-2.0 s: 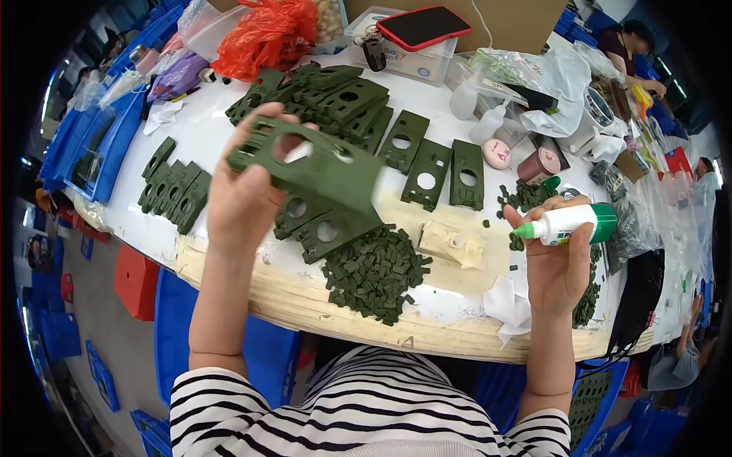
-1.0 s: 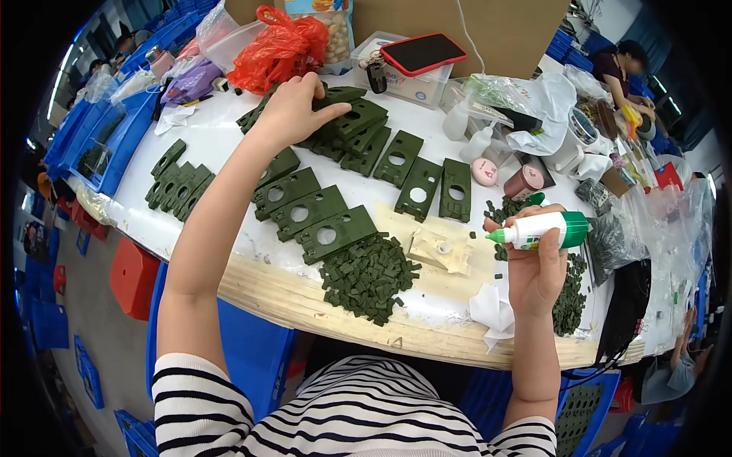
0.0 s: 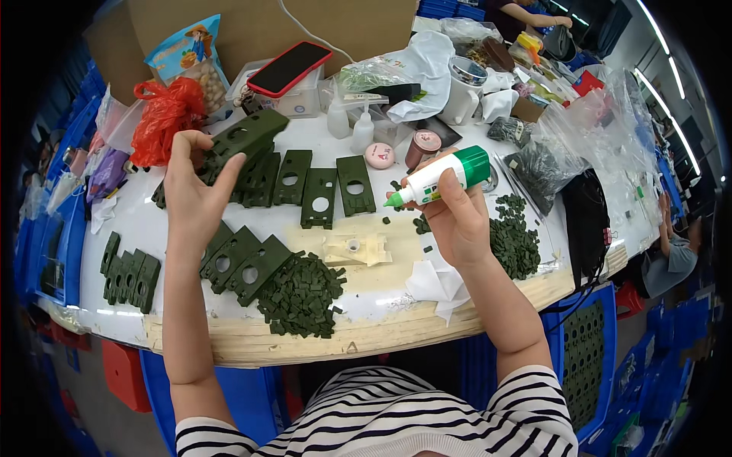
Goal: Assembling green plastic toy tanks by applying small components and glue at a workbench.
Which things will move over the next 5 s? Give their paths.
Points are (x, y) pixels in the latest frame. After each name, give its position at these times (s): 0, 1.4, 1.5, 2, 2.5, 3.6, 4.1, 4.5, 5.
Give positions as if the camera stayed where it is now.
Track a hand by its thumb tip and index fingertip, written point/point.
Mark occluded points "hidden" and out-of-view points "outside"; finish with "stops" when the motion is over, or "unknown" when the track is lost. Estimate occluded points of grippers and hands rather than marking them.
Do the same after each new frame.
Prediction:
green plastic tank hull: (242, 139) (326, 214) (332, 219) stops
white and green glue bottle: (441, 178) (422, 195) (421, 194) (423, 197) (422, 198) (422, 202) (423, 201) (420, 195) (422, 193)
right hand: (449, 172)/(429, 165) (415, 198)/(414, 182) (415, 200)/(413, 185) (411, 203)/(415, 183) (414, 203)/(415, 184) (411, 209)/(414, 188) (408, 208)/(414, 187) (419, 198)/(410, 189) (428, 193)/(413, 187)

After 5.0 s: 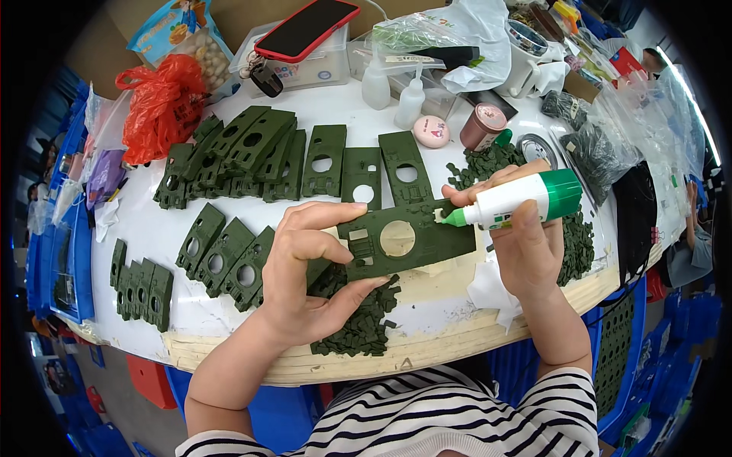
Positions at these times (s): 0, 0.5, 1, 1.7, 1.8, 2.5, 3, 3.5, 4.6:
green plastic tank hull: (407, 239) (392, 289) (398, 301) (397, 304) (397, 304) (398, 305) (395, 305) stops
white and green glue bottle: (516, 200) (525, 240) (479, 252) (470, 256) (470, 257) (472, 259) (468, 264) (468, 265) hidden
left hand: (378, 275)/(344, 250) (341, 241)/(377, 193) (376, 261)/(408, 220) (380, 266)/(410, 229) unknown
right hand: (529, 206)/(498, 187) (548, 261)/(506, 210) (473, 279)/(458, 224) (447, 289)/(455, 225) (445, 289)/(455, 228) (446, 292)/(456, 228) (441, 302)/(445, 239) (438, 301)/(448, 238) unknown

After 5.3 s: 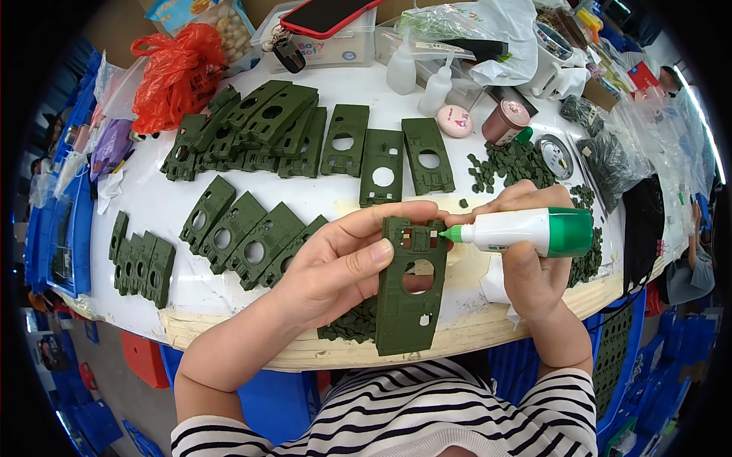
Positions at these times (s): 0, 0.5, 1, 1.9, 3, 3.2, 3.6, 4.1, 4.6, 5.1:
green plastic tank hull: (413, 287) (410, 285) (410, 284) (305, 158) (353, 149) (357, 154) (372, 163) (365, 171) (401, 192) (415, 205)
white and green glue bottle: (519, 232) (520, 232) (518, 232) (515, 290) (491, 289) stops
small round green hatch: hidden hidden hidden hidden hidden hidden (531, 177) (529, 179) (502, 188) (506, 194)
left hand: (392, 238)/(431, 206) (390, 233)/(429, 202) (389, 232)/(428, 202) (237, 132)/(303, 108) (331, 143)/(346, 106) (345, 156)/(352, 110) (363, 175)/(362, 119) (364, 200)/(346, 129) (410, 234)/(382, 150) (430, 248)/(399, 159)
right hand: (506, 252)/(492, 211) (513, 256)/(495, 207) (500, 257)/(497, 209) (503, 285)/(511, 267) (529, 186)/(532, 179) (531, 182)/(534, 178) (533, 183)/(538, 179) (535, 182)/(543, 182) (511, 197)/(504, 178) (512, 203)/(507, 183)

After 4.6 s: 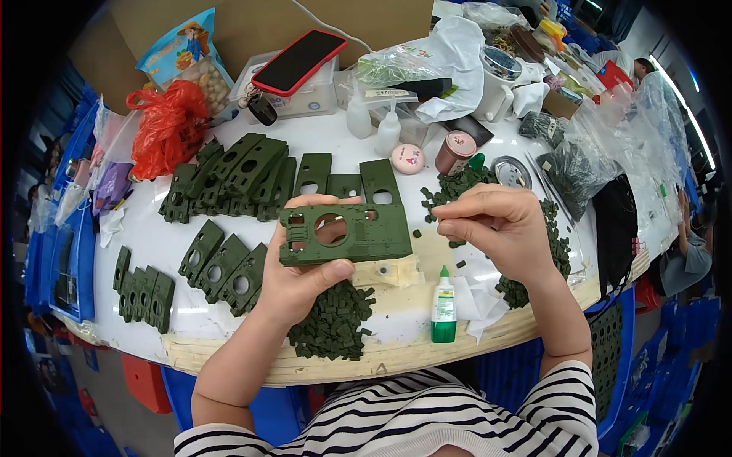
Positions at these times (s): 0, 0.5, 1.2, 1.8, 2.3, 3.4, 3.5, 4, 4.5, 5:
green plastic tank hull: (345, 233) (356, 243) (364, 260) (370, 271) (377, 281) (379, 286) (379, 286) (381, 288) (384, 279) (367, 253)
small round green hatch: (437, 219) (436, 226) (442, 230) (440, 240) (425, 257) (415, 259) (416, 259) (415, 261) (416, 259) (397, 235)
left hand: (354, 267)/(330, 199) (372, 277)/(341, 207) (377, 294)/(350, 227) (384, 304)/(362, 242) (396, 307)/(379, 256) (400, 309)/(388, 263) (396, 312)/(384, 265) (397, 316)/(382, 269) (392, 319)/(375, 248) (374, 292)/(355, 215)
right hand: (446, 226)/(437, 211) (442, 233)/(436, 216) (451, 228)/(436, 218) (448, 242)/(438, 226) (434, 258)/(426, 248) (422, 268)/(420, 261) (422, 268)/(421, 261) (423, 268)/(426, 262) (430, 265)/(440, 260) (454, 253)/(469, 245)

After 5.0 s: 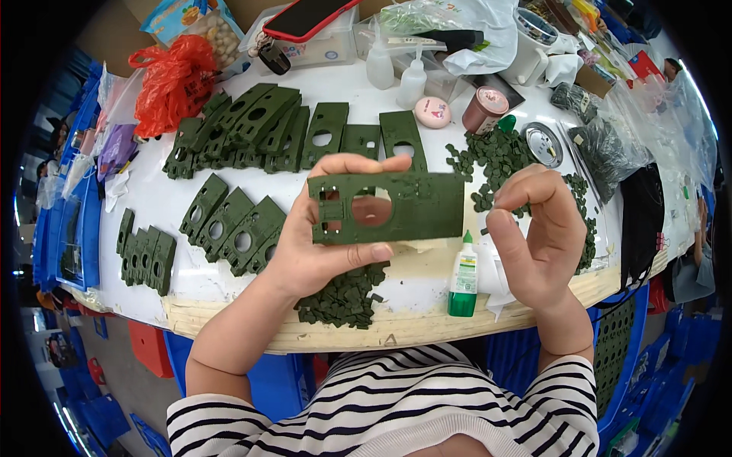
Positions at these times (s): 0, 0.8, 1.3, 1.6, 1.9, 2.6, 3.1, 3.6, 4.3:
green plastic tank hull: (385, 207) (367, 175) (365, 179) (398, 219) (417, 250) (418, 253) (417, 252) (416, 251) (411, 278)
small round green hatch: (421, 189) (403, 152) (399, 156) hidden hidden hidden hidden hidden hidden
small rectangular green hatch: hidden hidden (405, 271) (480, 210) (427, 218) (411, 232) (408, 229) (406, 229) (413, 225)
left hand: (391, 254)/(373, 163) (385, 220)/(357, 126) (382, 222)/(348, 139) (388, 248)/(398, 164) (406, 264)/(424, 208) (414, 274)/(426, 207) (414, 273)/(423, 195) (415, 277)/(426, 195) (384, 261)/(438, 247)
right hand: (486, 215)/(504, 207) (405, 301)/(395, 289) (422, 276)/(409, 263) (484, 214)/(486, 199) (441, 224)/(439, 216) (424, 242)/(432, 232) (421, 238)/(429, 228) (421, 236)/(434, 227) (460, 247)/(464, 199)

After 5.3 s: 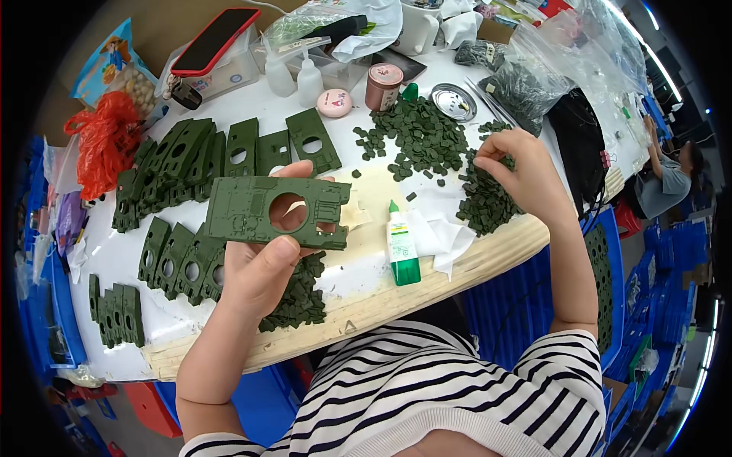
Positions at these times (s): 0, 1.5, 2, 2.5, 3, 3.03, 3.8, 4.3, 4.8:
green plastic tank hull: (279, 211) hidden hidden (289, 207) (272, 188) (272, 189) (281, 194) stops
small rectangular green hatch: (328, 193) hidden hidden (343, 197) (321, 172) (320, 172) hidden hidden hidden
small rectangular green hatch: hidden hidden hidden hidden (361, 167) (353, 171) (333, 210) stops
right hand: (482, 162)/(489, 157) (473, 172)/(479, 167) (467, 177)/(474, 172) (469, 180)/(469, 172) (374, 170)/(359, 157) (367, 174)/(355, 162) (346, 212)/(356, 202) (353, 212)/(354, 202) (353, 208)/(355, 198)

